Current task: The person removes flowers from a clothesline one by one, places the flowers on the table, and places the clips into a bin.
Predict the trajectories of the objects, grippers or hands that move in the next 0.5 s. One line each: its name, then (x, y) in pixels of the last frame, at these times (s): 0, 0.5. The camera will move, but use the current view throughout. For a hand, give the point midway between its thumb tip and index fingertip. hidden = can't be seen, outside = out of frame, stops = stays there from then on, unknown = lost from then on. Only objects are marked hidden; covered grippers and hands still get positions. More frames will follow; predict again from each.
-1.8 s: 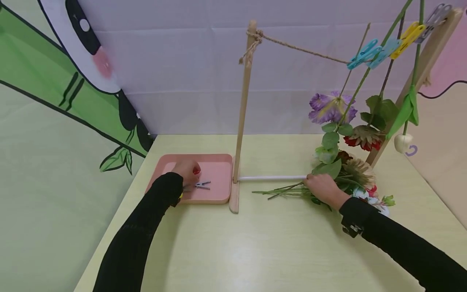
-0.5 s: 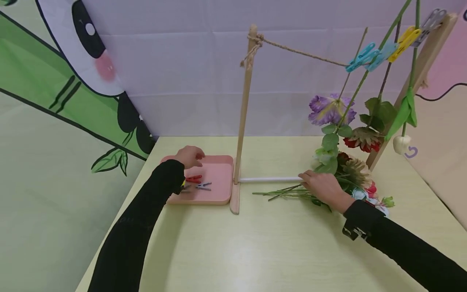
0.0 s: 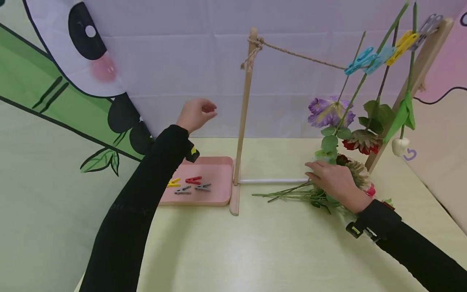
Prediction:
left hand: (210, 112) (239, 3)
right hand: (299, 170) (321, 142)

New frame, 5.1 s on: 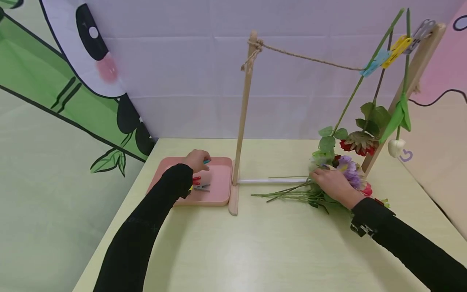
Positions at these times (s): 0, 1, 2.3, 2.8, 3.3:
teal clothespin: (207, 161) (213, 175) (207, 179) hidden hidden
purple flower: (347, 170) (337, 174) (333, 178) stops
left hand: (205, 164) (208, 178) (214, 175) (263, 177) (352, 62)
right hand: (307, 177) (297, 183) (304, 204) (300, 196) (334, 127)

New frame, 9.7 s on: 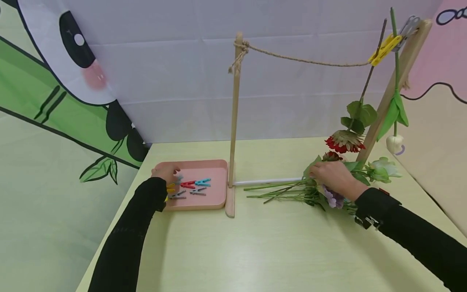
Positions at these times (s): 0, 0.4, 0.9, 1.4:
left hand: (174, 175) (178, 154) (184, 72) unknown
right hand: (305, 176) (307, 167) (325, 144) unknown

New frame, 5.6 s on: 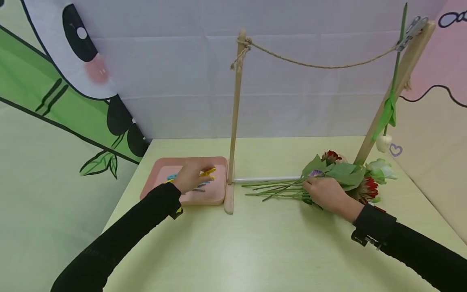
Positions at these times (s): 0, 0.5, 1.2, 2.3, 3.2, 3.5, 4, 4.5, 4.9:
yellow clothespin: (208, 174) (210, 190) (210, 193) stops
red flower with leaves: (349, 180) (343, 180) (335, 180) (323, 183) (327, 187) stops
left hand: (208, 175) (207, 193) (207, 195) (207, 195) (206, 189) (210, 177) (248, 150) (300, 121) unknown
right hand: (299, 187) (294, 187) (286, 185) (275, 186) (276, 191) (286, 189) (324, 152) (351, 125) unknown

